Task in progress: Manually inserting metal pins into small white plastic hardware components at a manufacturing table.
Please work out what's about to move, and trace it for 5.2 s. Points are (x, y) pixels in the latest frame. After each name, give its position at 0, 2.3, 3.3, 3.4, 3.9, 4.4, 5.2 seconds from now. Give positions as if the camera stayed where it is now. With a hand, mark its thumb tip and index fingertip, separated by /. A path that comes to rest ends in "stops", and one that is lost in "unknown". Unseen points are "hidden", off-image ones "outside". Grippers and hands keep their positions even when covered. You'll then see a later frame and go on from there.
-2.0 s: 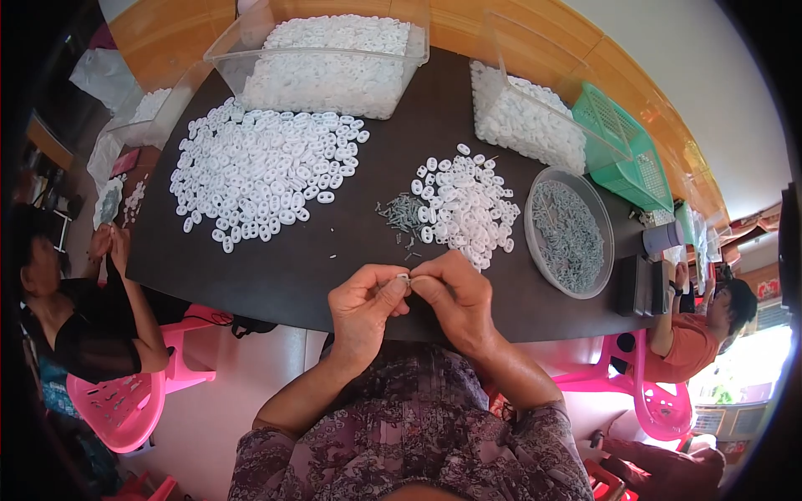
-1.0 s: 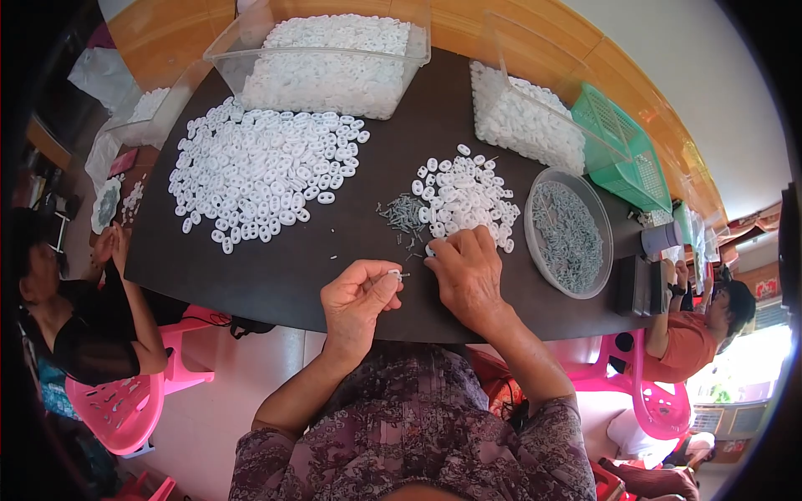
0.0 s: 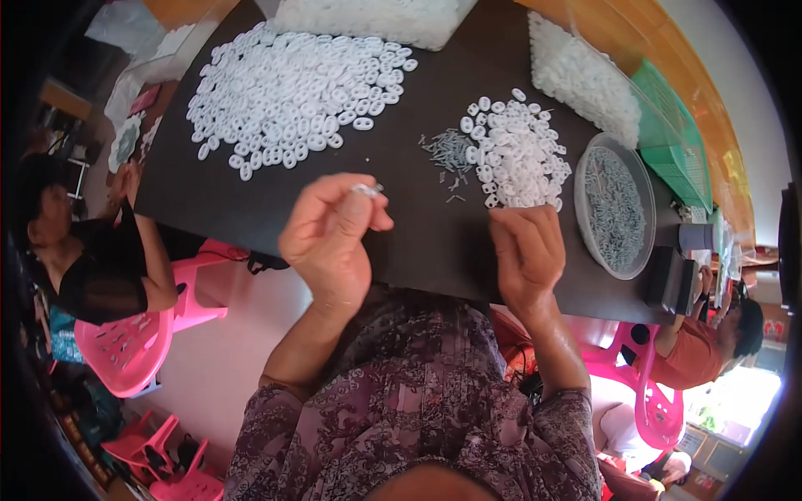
white oval plastic piece: (362, 190) hidden (453, 220) (449, 217) (450, 223) (451, 227) (442, 226)
small metal pin: (377, 189) hidden hidden hidden (462, 228) hidden hidden
white oval plastic piece: hidden (514, 222) (479, 228) (477, 227) (476, 228) (468, 217) (455, 222)
right hand: (502, 223)/(501, 210) (519, 230)/(529, 227) (484, 231)/(482, 215) (484, 236)/(479, 217) (483, 234)/(483, 216) (481, 221)/(479, 213) (468, 227)/(470, 220)

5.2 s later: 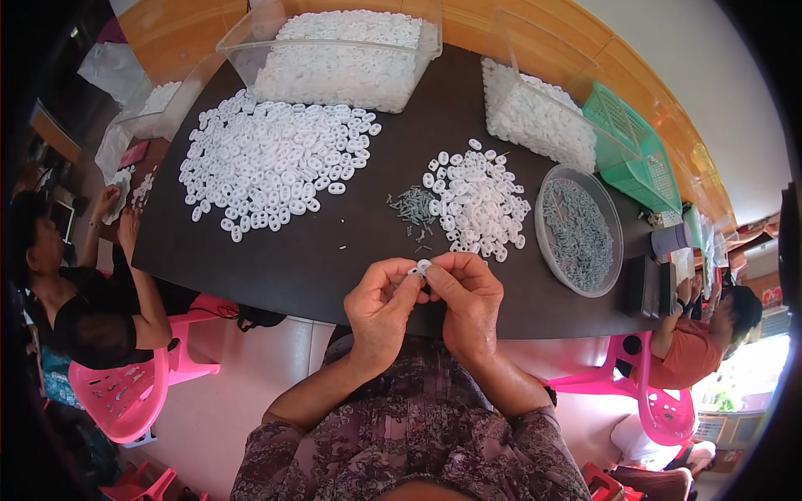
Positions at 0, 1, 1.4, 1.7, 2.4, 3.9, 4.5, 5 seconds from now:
white oval plastic piece: (412, 272) (415, 276) (419, 280) (420, 284) (416, 289) (413, 299) (446, 246) hidden
white oval plastic piece: (424, 267) (418, 270) (422, 275) (423, 277) (417, 286) (414, 296) (448, 245) hidden
left hand: (416, 277)/(415, 265) (409, 278)/(414, 255) (412, 280)/(417, 259) (410, 281)/(417, 259) (406, 290)/(409, 272) (400, 301)/(407, 286) (385, 279)/(393, 256) (339, 248)/(342, 233)
right hand: (435, 270)/(437, 263) (423, 286)/(428, 266) (420, 292)/(430, 267) (422, 292)/(432, 267) (412, 299)/(423, 272) (402, 305)/(420, 285) (462, 247)/(467, 234) (599, 100)/(602, 93)

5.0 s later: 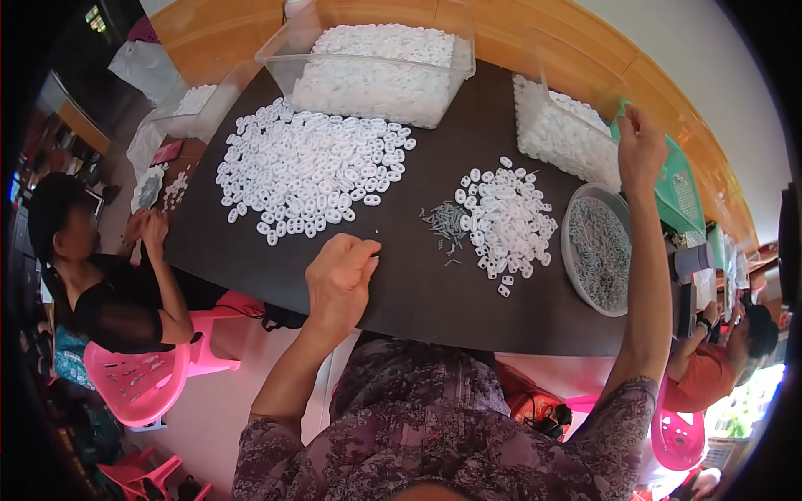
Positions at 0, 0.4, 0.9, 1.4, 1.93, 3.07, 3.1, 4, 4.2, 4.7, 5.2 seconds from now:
white oval plastic piece: (504, 291) (504, 291) (504, 291) (500, 290) (479, 296) hidden hidden (442, 289) (440, 286) (441, 289) (438, 282)
left hand: (369, 258)/(373, 244) (430, 275)/(435, 261) (438, 269)/(439, 267) (443, 289)/(442, 279) (457, 292)/(457, 286) (447, 291)/(449, 286) (449, 293)/(451, 288) (440, 283)/(441, 279) (439, 284)/(442, 280) (440, 288)/(440, 284) (438, 282)/(438, 278)
right hand: (623, 119)/(626, 112) (540, 206)/(537, 197) (522, 262)/(522, 254) (505, 300)/(509, 289) (490, 301)/(494, 299) (457, 294)/(456, 295) (459, 295)/(457, 295) (455, 293)/(452, 287) (452, 295)/(451, 287) (452, 293)/(448, 295) (453, 287)/(449, 284)

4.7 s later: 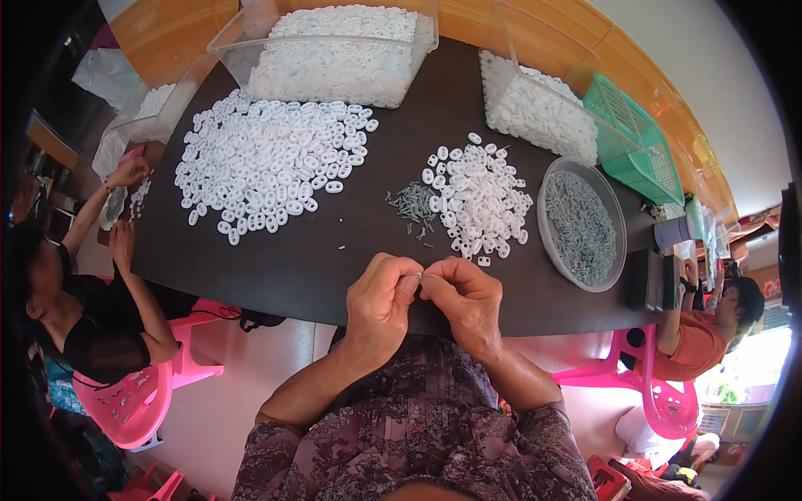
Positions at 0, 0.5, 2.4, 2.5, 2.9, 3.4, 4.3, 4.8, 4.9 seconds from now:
white oval plastic piece: hidden hidden (473, 248) (472, 247) (451, 261) (438, 262) (428, 266) (428, 274) (427, 276)
right hand: (429, 279)/(424, 281) (429, 273)/(424, 269) (483, 253)/(485, 244) (483, 253)/(484, 243) (459, 269)/(458, 251) (447, 267)/(445, 253) (437, 274)/(435, 262) (424, 292)/(432, 267) (425, 294)/(431, 267)

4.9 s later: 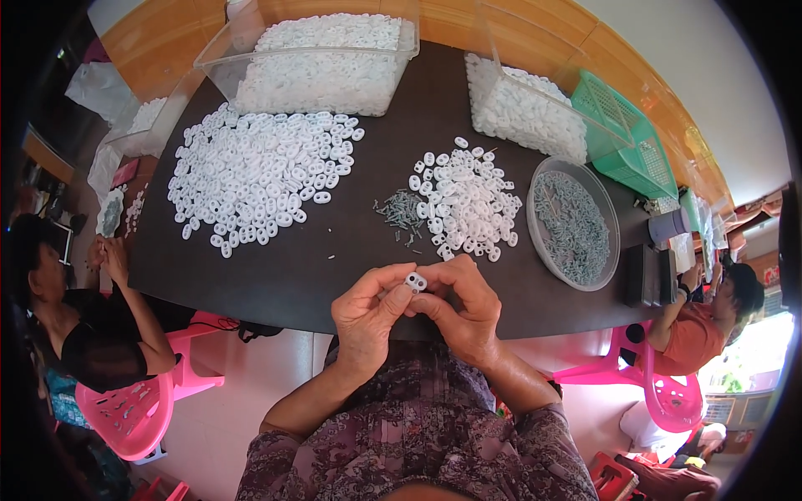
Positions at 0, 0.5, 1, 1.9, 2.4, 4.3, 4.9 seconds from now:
white oval plastic piece: (414, 287) (412, 290) (416, 292) (416, 299) (413, 304) hidden hidden
white oval plastic piece: (416, 282) (415, 285) (415, 285) (416, 293) (413, 302) hidden hidden
white oval plastic piece: hidden hidden hidden hidden hidden (437, 250) (431, 270)
left hand: (408, 289)/(411, 268) (403, 291)/(402, 270) (405, 293)/(408, 272) (405, 299)/(407, 276) (402, 309)/(405, 288) (434, 268)/(444, 261) (416, 277)/(420, 266)
right hand: (416, 300)/(420, 273) (411, 298)/(423, 272) (412, 302)/(424, 274) (406, 313)/(425, 278) (403, 313)/(421, 288) (497, 244)/(497, 235) (430, 291)/(434, 282)

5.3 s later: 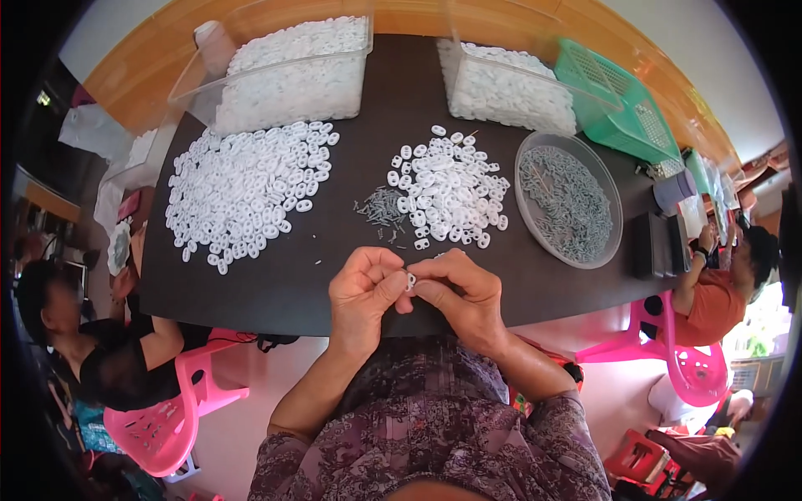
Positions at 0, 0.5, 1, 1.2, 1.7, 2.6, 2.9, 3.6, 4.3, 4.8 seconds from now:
white oval plastic piece: (410, 281) (402, 291) (398, 291) (397, 294) (368, 278) (383, 273) (387, 275) (390, 277) (386, 276) (383, 274)
left hand: (403, 273)/(397, 262) (395, 289)/(399, 278) (393, 295)/(393, 279) (393, 296)/(392, 280) (360, 275)/(367, 272) (381, 273)/(388, 267) (388, 276)/(394, 270) (392, 279)/(393, 272) (386, 278)/(393, 271) (378, 273)/(386, 269)
right hand: (420, 287)/(415, 273) (409, 291)/(411, 286) (406, 294)/(408, 290) (405, 302)/(408, 298) (418, 257)/(416, 248) (407, 278)/(409, 271) (406, 282)/(407, 273) (404, 278)/(402, 268) (397, 276)/(399, 274) (502, 251)/(503, 241)

